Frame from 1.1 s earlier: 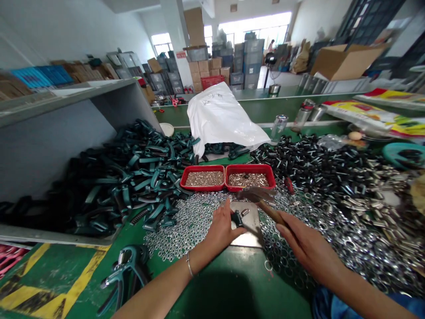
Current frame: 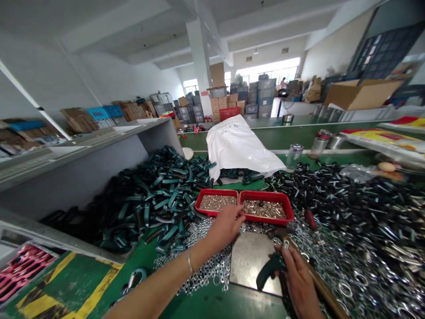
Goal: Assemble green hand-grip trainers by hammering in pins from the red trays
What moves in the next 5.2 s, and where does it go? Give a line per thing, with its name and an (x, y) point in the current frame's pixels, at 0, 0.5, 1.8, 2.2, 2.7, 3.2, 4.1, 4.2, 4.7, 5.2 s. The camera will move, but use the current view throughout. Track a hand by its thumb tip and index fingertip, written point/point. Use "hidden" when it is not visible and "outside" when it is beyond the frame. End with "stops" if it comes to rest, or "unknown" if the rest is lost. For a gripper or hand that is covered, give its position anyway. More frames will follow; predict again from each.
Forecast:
green grip handle with adjustment knob: (270, 267) (277, 267) (271, 266) (267, 263) (266, 295) (252, 273) (252, 273) (252, 273) (251, 273) (255, 270)
green grip handle with hooked top: hidden hidden (253, 255) (251, 247) (260, 273) (244, 255) (247, 250) (247, 251) (249, 248) (245, 250)
left hand: (243, 219)/(244, 209) (246, 188)/(244, 186) (263, 226)/(266, 242) (256, 231)/(257, 231) (275, 297)/(261, 260) (253, 214)/(251, 212) (254, 247)/(250, 250) (253, 248)/(250, 251) (257, 252)/(253, 252) (264, 282)/(257, 255)
right hand: (282, 249)/(277, 247) (282, 246)/(276, 250) (269, 234)/(272, 239) (268, 234)/(269, 240) (264, 264)/(261, 264) (269, 207)/(271, 209) (265, 206)/(263, 206) (265, 224)/(260, 222) (264, 238)/(266, 245) (273, 245)/(275, 242)

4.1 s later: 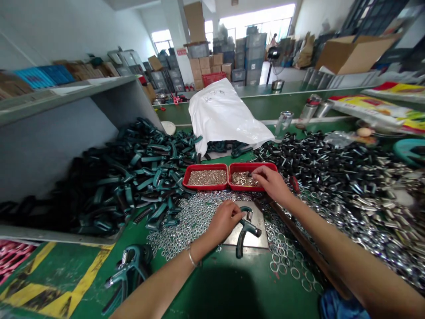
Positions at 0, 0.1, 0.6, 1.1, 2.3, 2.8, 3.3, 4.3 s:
green grip handle with adjustment knob: (242, 235) (242, 235) (242, 235) (245, 233) (238, 228) stops
green grip handle with hooked top: (238, 217) (238, 218) (239, 216) (235, 218) (253, 229) stops
red-handled awl: (296, 186) (296, 186) (296, 186) (296, 186) (293, 185) (273, 197) (259, 201) (260, 200)
left hand: (244, 214)/(240, 217) (243, 215)/(240, 218) (247, 218)/(243, 218) (253, 241)/(247, 220) (238, 224)/(234, 209) (245, 225)/(241, 214) stops
right hand: (255, 176)/(252, 176) (255, 192)/(250, 191) (254, 205)/(255, 211) (261, 210)/(263, 207) (292, 191)/(298, 194) (263, 196)/(263, 200) (248, 202)/(250, 206) (251, 200)/(252, 202)

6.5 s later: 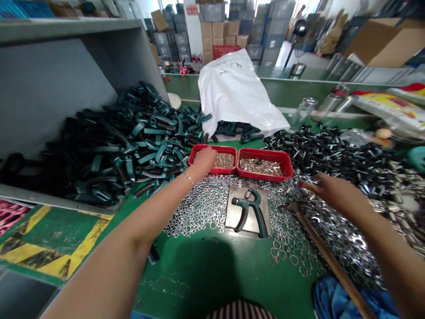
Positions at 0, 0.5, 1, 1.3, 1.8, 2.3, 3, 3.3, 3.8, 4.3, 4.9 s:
wooden-handled claw hammer: (318, 239) (318, 239) (318, 239) (318, 239) (318, 239) (318, 239) (317, 234) (316, 233) (308, 230) (295, 219) (299, 223)
left hand: (217, 161)/(217, 161) (212, 156)/(211, 157) (213, 156)/(213, 157) (211, 155)/(212, 156) (214, 165)/(215, 164) (228, 196)/(232, 196) (250, 201)/(247, 202) (253, 206)/(252, 205) (214, 156)/(213, 157) (215, 154)/(218, 155) (252, 189)/(254, 189)
right hand: (297, 185)/(305, 187) (234, 162)/(235, 166) (223, 158)/(224, 158) (238, 162)/(238, 165) (255, 203)/(252, 205) (253, 206)/(250, 207) (313, 235)/(307, 225) (312, 237)/(309, 230) (306, 236)/(301, 240) (284, 221)/(279, 220) (292, 225)/(289, 235)

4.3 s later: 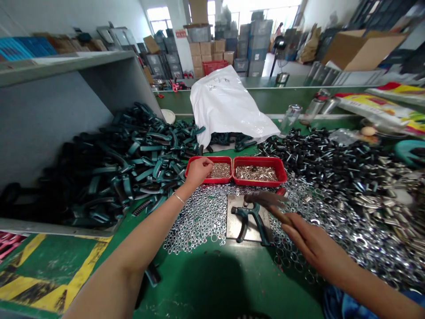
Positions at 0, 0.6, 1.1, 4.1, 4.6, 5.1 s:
wooden-handled claw hammer: (292, 226) (299, 229) (300, 226) (305, 245) stops
left hand: (211, 167)/(214, 167) (249, 198)/(251, 198) (250, 195)/(250, 199) (238, 214)/(245, 206) (216, 204)/(220, 206) (256, 206)/(256, 217)
right hand: (282, 228)/(278, 228) (291, 231)/(290, 242) (292, 228)/(288, 235) (361, 200)/(361, 205) (370, 204)/(378, 211) (286, 220)/(276, 215)

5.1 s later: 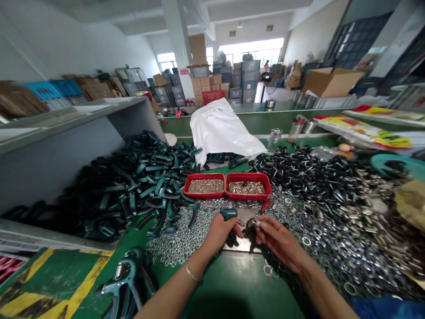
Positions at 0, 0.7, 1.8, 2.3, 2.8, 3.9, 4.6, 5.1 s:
green grip handle with socket: (227, 219) (234, 233) (231, 213) (235, 206) (239, 206) (232, 209) (242, 214) (240, 211)
silver metal sleeve: (256, 223) (251, 238) (246, 212) (254, 198) (254, 198) (225, 193) (238, 201) (237, 199)
left hand: (240, 214)/(242, 224) (250, 235)/(251, 232) (244, 208)/(244, 207) (242, 210)/(240, 198) (246, 205)/(241, 199) (233, 193)/(236, 198) (243, 202)/(246, 204) (243, 200)/(244, 200)
right hand: (262, 224)/(256, 222) (255, 242)/(258, 244) (249, 206)/(252, 212) (251, 200)/(252, 199) (252, 199)/(252, 198) (292, 197)/(290, 201) (251, 211)/(252, 210) (246, 213)/(243, 207)

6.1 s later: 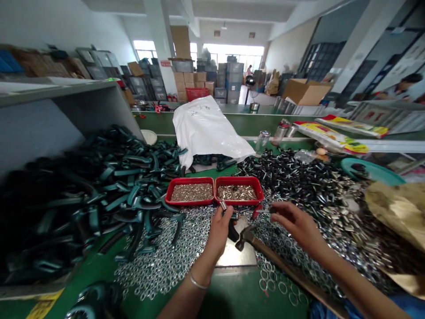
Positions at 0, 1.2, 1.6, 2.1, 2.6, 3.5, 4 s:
green grip handle with socket: (231, 228) (230, 226) (229, 227) (232, 228) (232, 229) (233, 232) (231, 238)
silver metal sleeve: (223, 206) (227, 208) (226, 208) (230, 210) (229, 209) (231, 220) (227, 225)
black adjustment screw knob: (234, 215) (241, 221) (241, 220) (241, 222) (242, 226) (241, 233) (238, 240)
left hand: (230, 207)/(232, 208) (235, 210)/(236, 206) (235, 210)/(234, 210) (237, 213)/(236, 218) (236, 212)/(236, 215) (238, 218)/(239, 220) (232, 226)/(234, 226)
right hand: (276, 213)/(273, 205) (246, 227)/(242, 223) (242, 225)/(243, 225) (242, 221)/(242, 233) (240, 233)/(245, 232) (246, 229)/(244, 251) (239, 247)/(244, 248)

